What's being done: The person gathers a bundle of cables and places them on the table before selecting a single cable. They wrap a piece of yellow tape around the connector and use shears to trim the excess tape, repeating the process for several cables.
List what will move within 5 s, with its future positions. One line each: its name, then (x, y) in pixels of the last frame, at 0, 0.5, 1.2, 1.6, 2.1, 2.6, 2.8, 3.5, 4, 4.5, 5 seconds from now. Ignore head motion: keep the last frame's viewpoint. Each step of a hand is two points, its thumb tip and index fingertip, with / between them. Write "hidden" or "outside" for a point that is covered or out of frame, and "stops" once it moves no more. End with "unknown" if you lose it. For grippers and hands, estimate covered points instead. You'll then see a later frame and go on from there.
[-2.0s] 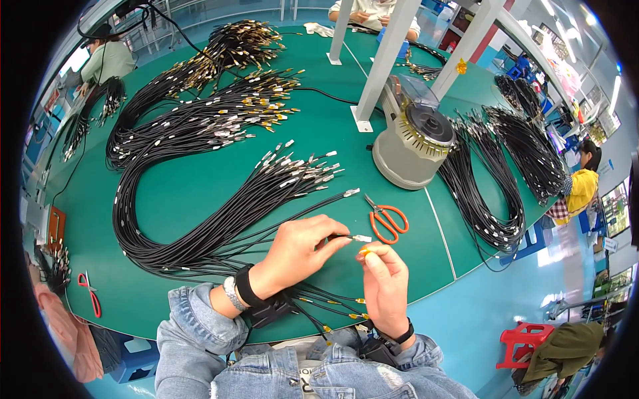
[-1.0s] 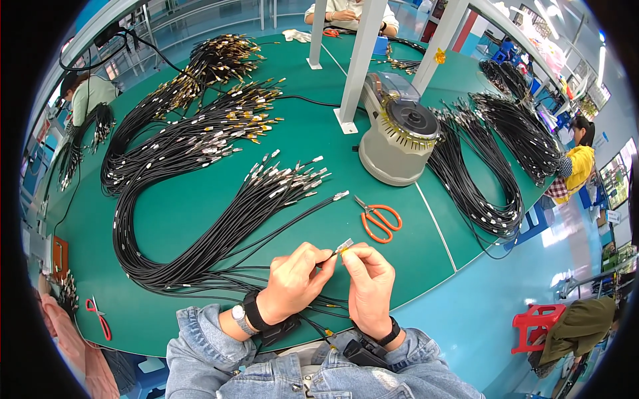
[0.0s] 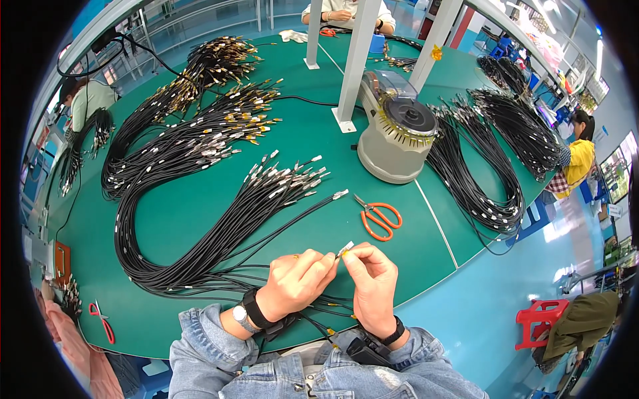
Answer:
black cable with metal connector: (336, 256) (338, 256) (337, 253) (333, 250) (335, 253) (335, 254) (335, 256) (334, 265) (332, 269) (340, 260) (345, 299)
piece of yellow tape: (343, 253) (343, 254) (341, 254) (340, 252) (342, 254) (341, 255) (341, 255) (338, 263) (335, 268) (348, 258) (358, 302)
left hand: (328, 260)/(329, 259) (325, 262)/(346, 252) (324, 256)/(336, 241) (321, 255)/(332, 243) (326, 257)/(330, 244) (332, 258)/(333, 252) (329, 258)/(330, 257) (330, 264)/(326, 275) (330, 264)/(328, 288) (334, 263)/(330, 255) (332, 289)/(332, 281)
right hand: (346, 258)/(346, 257) (346, 258)/(344, 258) (346, 260)/(341, 257) (347, 264)/(337, 258) (341, 266)/(339, 265) (340, 265)/(338, 264) (339, 264)/(339, 264) (339, 270)/(340, 269) (336, 271)/(336, 263) (390, 222)/(385, 216) (445, 126)/(444, 129)

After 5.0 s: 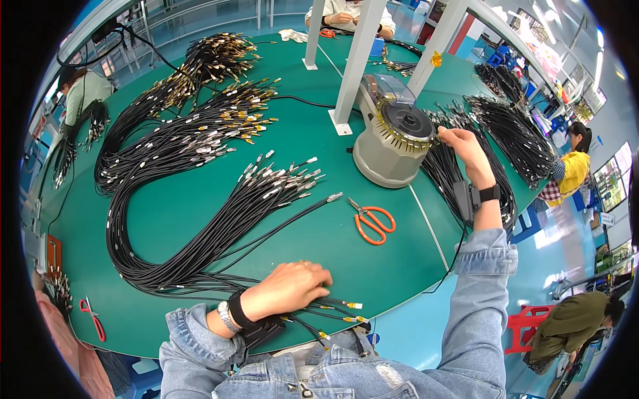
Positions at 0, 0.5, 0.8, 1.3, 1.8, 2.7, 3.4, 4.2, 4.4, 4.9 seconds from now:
black cable with metal connector: (313, 207) (309, 209) (306, 195) (330, 234) (324, 255) (328, 268) (332, 268) (322, 261) stops
piece of yellow tape: (438, 129) (446, 123) (400, 211) (372, 250) (342, 253) (366, 238) (375, 239) (331, 257) stops
left hand: (323, 292)/(324, 283) (285, 229)/(279, 223) (275, 223)/(274, 221) (329, 236)/(325, 227) (322, 261)/(322, 259) (321, 261)/(319, 256) (318, 277)/(316, 271) (323, 265)/(324, 257) stops
right hand: (441, 132)/(439, 135) (449, 128)/(444, 130) (407, 209)/(403, 215) (377, 254)/(370, 255) (343, 262)/(345, 256) (342, 253)/(361, 234) (350, 253)/(371, 233) (330, 265)/(332, 262) stops

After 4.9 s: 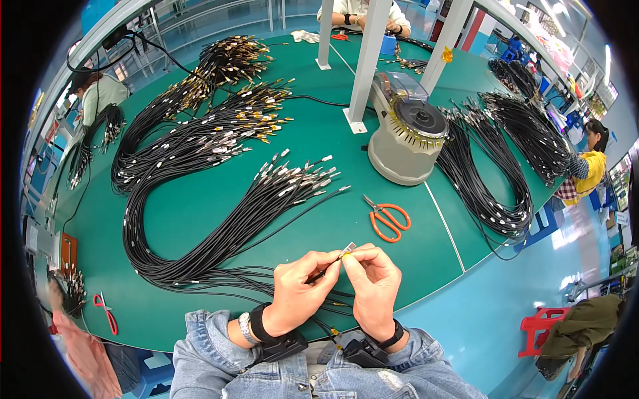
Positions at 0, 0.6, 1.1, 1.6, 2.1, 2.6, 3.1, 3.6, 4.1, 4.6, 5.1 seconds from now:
black cable with metal connector: (338, 258) (342, 259) (339, 255) (334, 254) (332, 257) (335, 260) (339, 273) (339, 277) hidden hidden hidden
bundle of black cables: (182, 267) (182, 267) (182, 267) (182, 267) (182, 267) (182, 267) (182, 267) (182, 267) (161, 276) (158, 283) (162, 279)
piece of yellow tape: (346, 253) (347, 256) (343, 255) (339, 254) (339, 255) (343, 257) (343, 269) (360, 267) hidden hidden hidden
left hand: (339, 265)/(338, 253) (336, 266)/(341, 253) (328, 261)/(339, 249) (325, 259)/(331, 248) (326, 257)/(326, 260) (327, 256)/(332, 274) (334, 268)/(332, 294) (332, 297)/(331, 291) (221, 280)/(201, 236) (200, 289)/(185, 258) (201, 296)/(188, 264)
right hand: (346, 260)/(348, 260) (349, 263)/(349, 263) (346, 263)/(345, 258) (345, 262)/(341, 257) (342, 266)/(342, 263) (342, 265)/(343, 264) (343, 271)/(347, 264) (359, 271)/(361, 268) (350, 312)/(348, 287) (318, 305)/(297, 302) (327, 283)/(315, 277)

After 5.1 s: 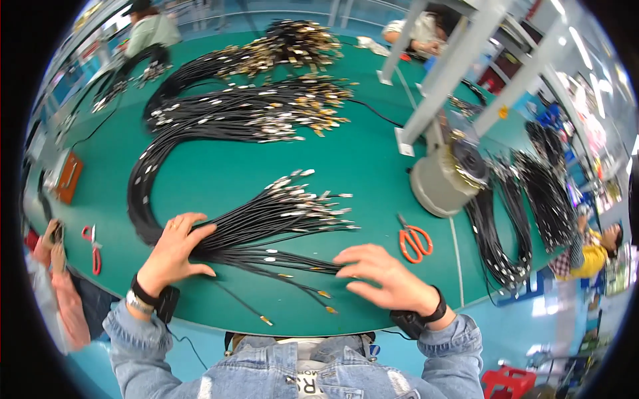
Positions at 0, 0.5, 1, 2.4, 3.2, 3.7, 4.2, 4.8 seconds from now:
black cable with metal connector: hidden hidden (307, 233) (330, 250) stops
bundle of black cables: (180, 237) (193, 238) stops
piece of yellow tape: hidden hidden (496, 182) (338, 249) stops
left hand: (212, 266)/(211, 229) (282, 233)/(283, 222) (302, 240)/(297, 234) (320, 256)/(321, 252) (323, 257)/(323, 253) (321, 257)/(321, 255) (320, 257)/(322, 256) (319, 254)/(330, 246)
right hand: (353, 285)/(343, 277) (496, 185)/(491, 184) (501, 183)/(496, 185) (338, 254)/(339, 252) stops

